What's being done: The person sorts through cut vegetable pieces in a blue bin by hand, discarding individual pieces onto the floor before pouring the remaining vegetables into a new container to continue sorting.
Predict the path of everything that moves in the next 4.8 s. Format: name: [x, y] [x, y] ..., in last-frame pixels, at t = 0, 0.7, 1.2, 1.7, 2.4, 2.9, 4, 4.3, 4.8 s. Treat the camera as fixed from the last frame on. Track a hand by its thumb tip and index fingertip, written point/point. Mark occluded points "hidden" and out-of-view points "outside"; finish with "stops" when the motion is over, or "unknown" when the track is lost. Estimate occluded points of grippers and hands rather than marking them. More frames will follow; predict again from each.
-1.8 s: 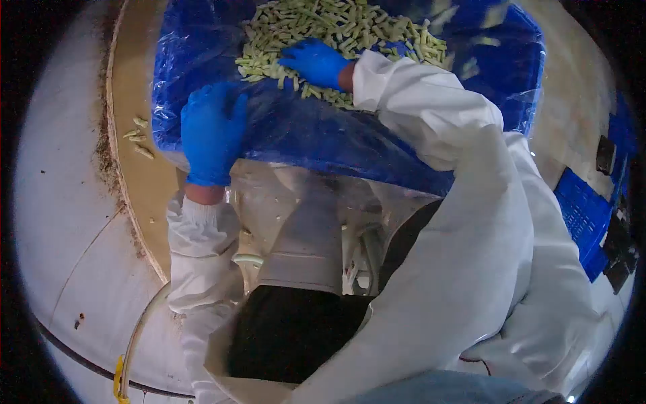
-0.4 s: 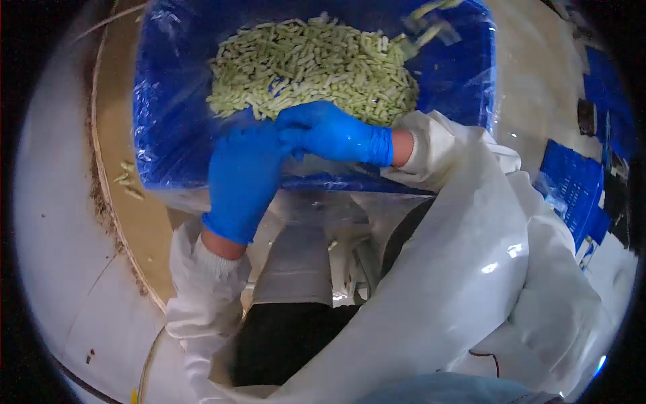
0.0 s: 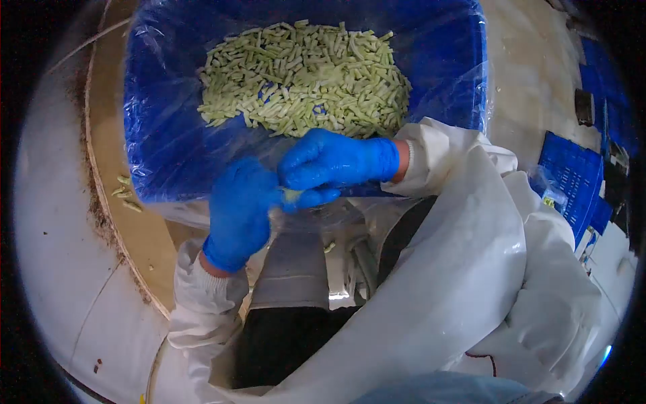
left hand: [267, 187]/[265, 186] [242, 149]/[238, 130] [270, 154]/[261, 136] [232, 138]/[223, 113] [202, 151]/[212, 156] [235, 142]/[225, 125] [131, 187]/[120, 180] [138, 185]/[131, 179] [147, 181]/[141, 172]
right hand: [286, 186]/[285, 201] [348, 65]/[353, 58] [281, 151]/[269, 134] [343, 64]/[342, 58] [286, 170]/[275, 174] [292, 84]/[291, 76] [364, 116]/[365, 109] [388, 73]/[396, 70] [368, 50]/[376, 42]

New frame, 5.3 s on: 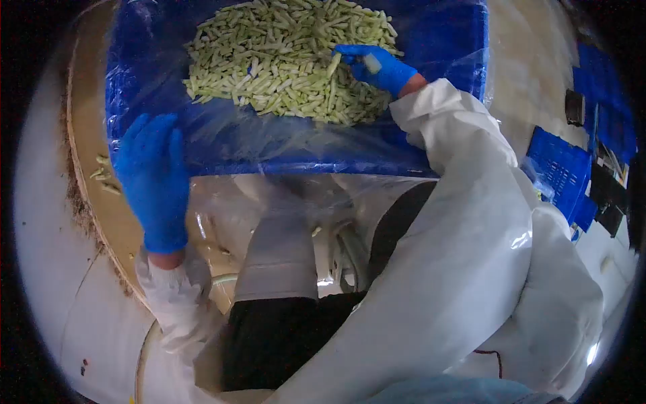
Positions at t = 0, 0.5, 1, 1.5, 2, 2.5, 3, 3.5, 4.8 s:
pale green vegetable stick: [334, 64] [289, 105] [222, 93] [229, 94] hidden hidden hidden hidden hidden
long pale vegetable strip: hidden hidden hidden [315, 57] [254, 89] [260, 96] [223, 78] [234, 83] [321, 131]
left hand: [175, 134]/[171, 120] [292, 129]/[287, 114] [224, 101]/[230, 88] [248, 99]/[242, 84] [221, 85]/[224, 72] [248, 95]/[246, 83] [197, 93]/[201, 81] [208, 99]/[210, 89] [309, 140]/[309, 124]
right hand: [345, 51]/[339, 56] [297, 98]/[292, 108] [347, 33]/[354, 26] [301, 59]/[320, 69] [320, 55]/[321, 68] [285, 87]/[284, 104] [365, 65]/[350, 66] [529, 123]/[528, 120] [364, 133]/[343, 111]

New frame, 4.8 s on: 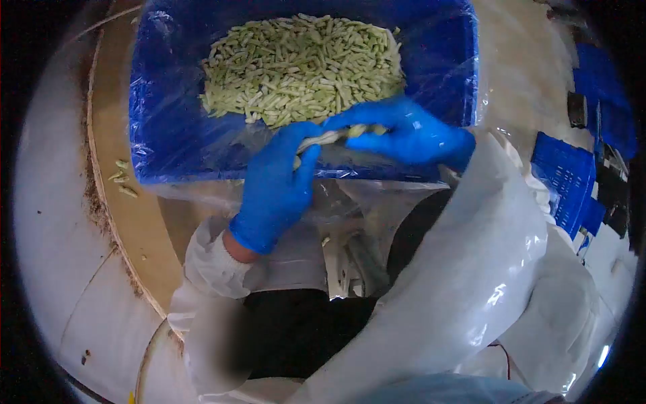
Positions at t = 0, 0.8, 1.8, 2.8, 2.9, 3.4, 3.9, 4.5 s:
long pale vegetable strip: [323, 138] [212, 116] hidden hidden hidden hidden hidden hidden
small bunch of vegetable pieces: hidden hidden [342, 92] [322, 107] [320, 108] [336, 155] [346, 118] hidden
left hand: [313, 146]/[313, 133] [221, 113]/[219, 105] [226, 104]/[237, 108] [298, 126]/[301, 115] [293, 125]/[295, 115] [309, 181]/[313, 162] [313, 193]/[315, 196] [254, 109]/[245, 79]
right hand: [359, 139]/[342, 121] [374, 77]/[375, 72] [339, 103]/[332, 101] [310, 125]/[306, 125] [306, 122]/[296, 119] [332, 185]/[319, 179] [345, 142]/[333, 145] [337, 74]/[337, 62]

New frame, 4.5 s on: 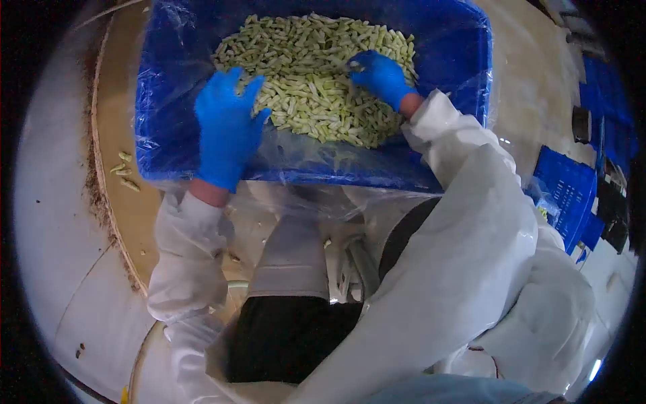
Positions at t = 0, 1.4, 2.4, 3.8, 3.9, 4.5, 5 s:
pile of cut green vegetables: [315, 75] [315, 75] [315, 75] [312, 71] [313, 62] [302, 68] [302, 68]
left hand: [266, 109]/[259, 78] [264, 140]/[262, 122] [241, 100]/[242, 83] [227, 131]/[223, 120] [226, 130]/[223, 120] [223, 133]/[221, 132] [244, 137]/[239, 131]
right hand: [350, 78]/[350, 66] [268, 122]/[272, 131] [339, 75]/[303, 82] [314, 49]/[350, 15] [272, 49]/[304, 11] [331, 87]/[322, 78] [316, 122]/[319, 120]

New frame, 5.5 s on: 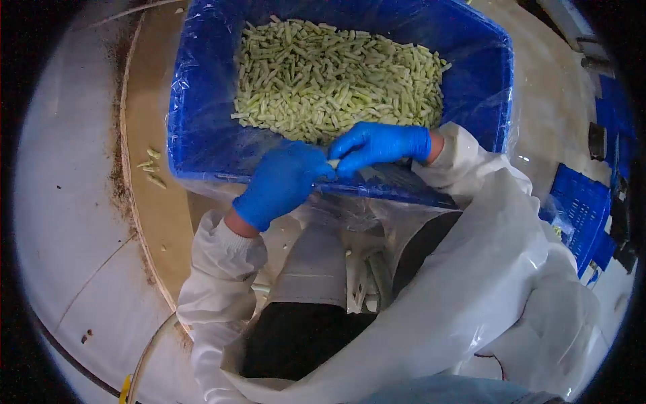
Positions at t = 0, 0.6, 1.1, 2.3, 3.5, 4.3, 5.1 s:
pale vegetable stick: [333, 164] [257, 132] hidden hidden hidden hidden hidden
left hand: [314, 164]/[314, 159] [256, 141]/[251, 144] [298, 131]/[317, 98] [269, 142]/[264, 127] [289, 149]/[284, 128] [248, 130]/[241, 111] [251, 134]/[246, 129]
right hand: [337, 162]/[330, 161] [288, 108]/[271, 97] [328, 117]/[322, 127] [317, 102]/[312, 62] [305, 133]/[303, 130] [405, 97]/[403, 71] [312, 133]/[295, 105]

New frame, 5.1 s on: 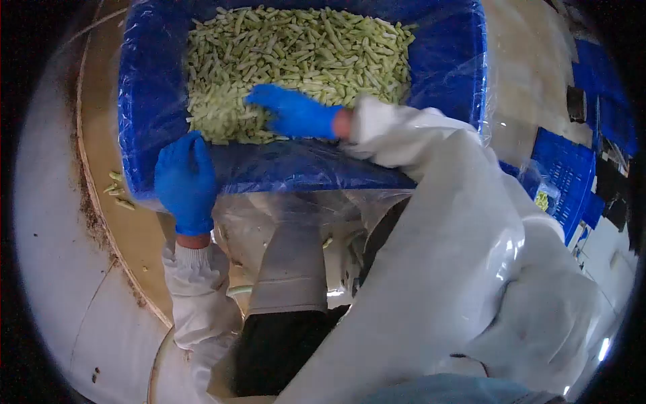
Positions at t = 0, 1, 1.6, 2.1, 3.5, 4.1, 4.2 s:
left hand: [200, 141]/[195, 136] [268, 153]/[266, 136] [228, 138]/[216, 121] [231, 149]/[222, 136] [232, 148]/[225, 141] [232, 148]/[225, 151] [231, 148]/[225, 151]
right hand: [269, 126]/[247, 100] [293, 135]/[280, 134] [297, 90]/[280, 83] [275, 57]/[268, 47] [363, 137]/[355, 131] [233, 110]/[213, 102] [253, 114]/[236, 105]

